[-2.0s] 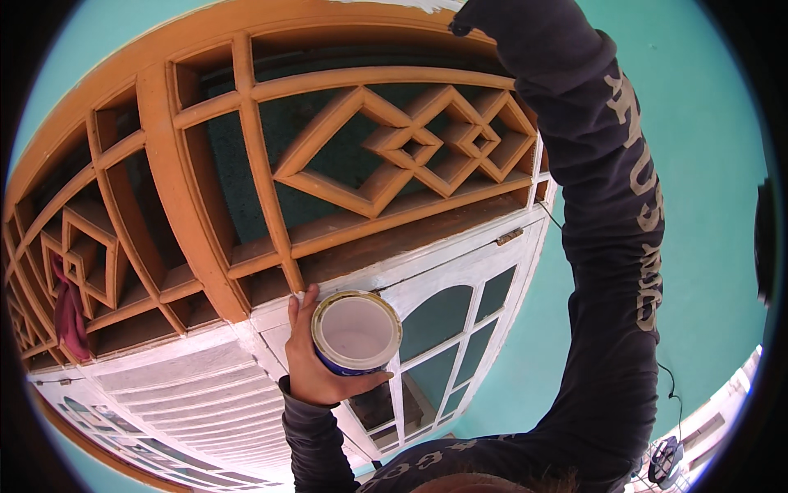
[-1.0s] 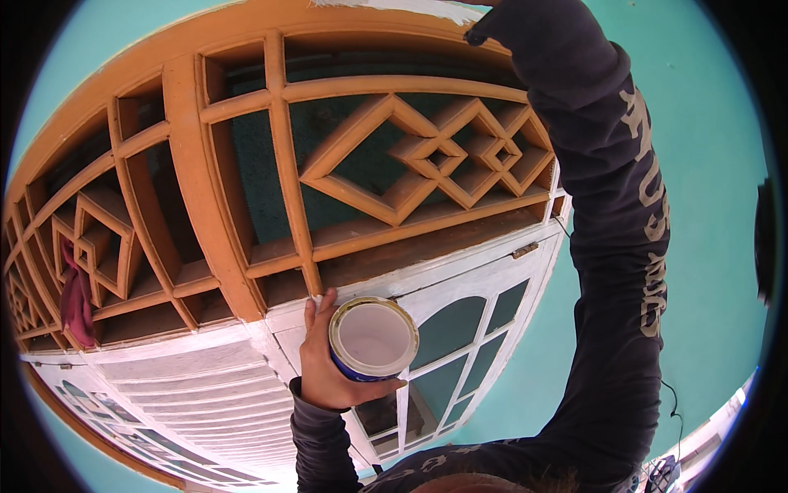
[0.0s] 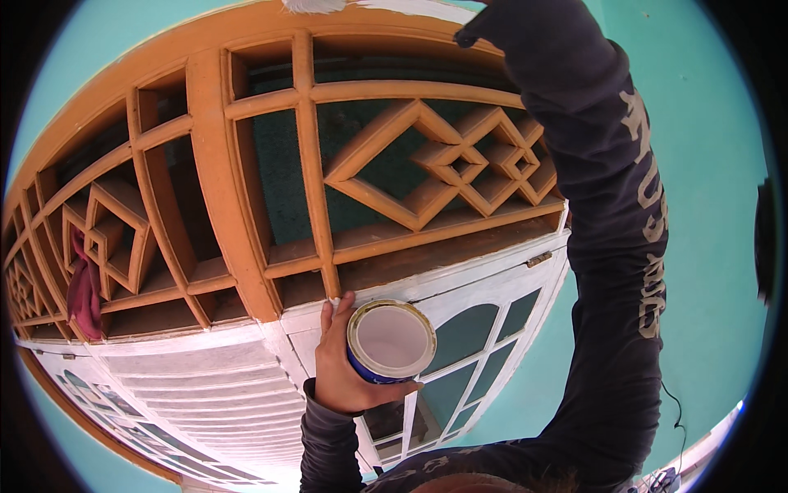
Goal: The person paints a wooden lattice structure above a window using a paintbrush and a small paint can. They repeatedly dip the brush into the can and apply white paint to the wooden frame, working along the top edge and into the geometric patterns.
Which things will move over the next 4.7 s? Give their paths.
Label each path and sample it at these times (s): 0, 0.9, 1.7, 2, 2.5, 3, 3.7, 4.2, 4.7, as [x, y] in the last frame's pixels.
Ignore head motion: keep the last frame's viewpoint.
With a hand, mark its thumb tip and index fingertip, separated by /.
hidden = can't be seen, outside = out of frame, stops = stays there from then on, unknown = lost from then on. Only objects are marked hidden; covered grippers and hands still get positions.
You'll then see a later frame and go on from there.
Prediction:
small blue paint can: [389, 344] [388, 343] [389, 342] [385, 343] [373, 352] [319, 362] [321, 364] [321, 361] [327, 360]
paintbrush with red-tipped wooden handle: [323, 4] [513, 21] [565, 53] [521, 84] [482, 71] [439, 67] [392, 67] [388, 77] [315, 68]
left hand: [412, 383]/[363, 304] [411, 380]/[362, 299] [411, 381]/[369, 305] [409, 381]/[355, 296] [399, 392]/[352, 304] [347, 398]/[285, 311] [350, 400]/[288, 313] [350, 393]/[298, 319] [357, 390]/[313, 323]
right hand: outside outside [561, 62]/[567, 58] [507, 86]/[517, 78] [460, 73]/[473, 57] [415, 70]/[429, 55] [366, 78]/[378, 59] [358, 86]/[375, 65] [298, 92]/[302, 71]

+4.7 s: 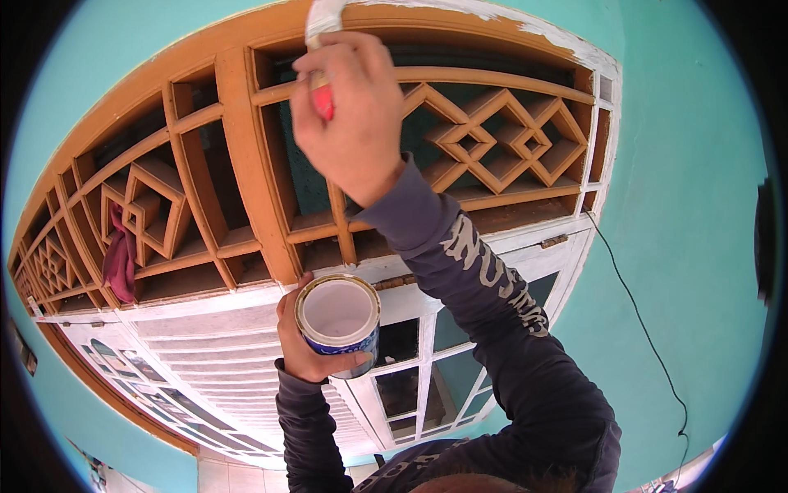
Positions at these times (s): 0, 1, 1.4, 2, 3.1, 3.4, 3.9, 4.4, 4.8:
small blue paint can: [337, 323] [396, 396] [402, 398] [390, 397] [378, 396] [375, 394] [365, 393] [364, 392] [352, 363]
paintbrush with red-tipped wooden handle: [320, 62] [450, 370] [423, 391] [416, 386] [397, 372] [397, 386] [408, 365] [421, 355] [429, 187]
left hand: [362, 352]/[328, 289] [413, 418]/[368, 375] [419, 409]/[375, 375] [405, 405]/[365, 378] [394, 405]/[350, 382] [389, 404]/[346, 381] [383, 407]/[336, 381] [386, 408]/[331, 380] [383, 388]/[323, 338]
right hand: [307, 82]/[308, 65] [466, 372]/[469, 352] [426, 398]/[423, 389] [418, 391]/[418, 384] [388, 368]/[393, 359] [401, 393]/[401, 382] [420, 371]/[416, 361] [442, 354]/[435, 340] [479, 185]/[467, 164]

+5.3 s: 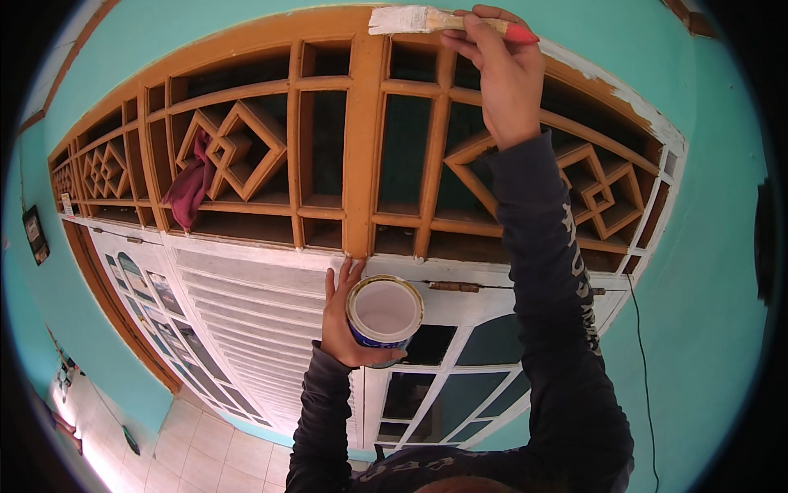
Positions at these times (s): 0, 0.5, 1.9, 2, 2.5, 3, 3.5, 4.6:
paintbrush with red-tipped wooden handle: [451, 22] [437, 14] [440, 38] [458, 39] [436, 41] [515, 56] [475, 45] [508, 43]
right hand: [476, 14]/[466, 13] [452, 9]/[449, 3] [443, 39]/[450, 33] [463, 40]/[470, 34] [432, 47]/[446, 41] [516, 58]/[526, 53] [475, 42]/[485, 39] [521, 41]/[521, 37]

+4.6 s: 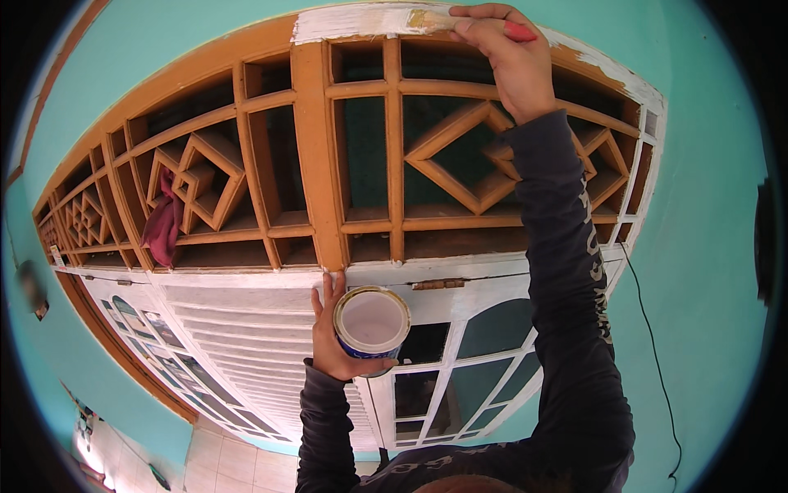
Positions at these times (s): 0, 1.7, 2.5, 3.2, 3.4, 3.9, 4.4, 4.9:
paintbrush with red-tipped wooden handle: [453, 23] [489, 31] [517, 43] [515, 48] [585, 75] [563, 78] [576, 64] [645, 105]
right hand: [467, 18]/[467, 14] [495, 31]/[503, 27] [512, 45]/[520, 41] [524, 57]/[530, 50] [594, 83]/[597, 77] [546, 91]/[544, 77] [577, 73]/[581, 64] [644, 100]/[647, 99]

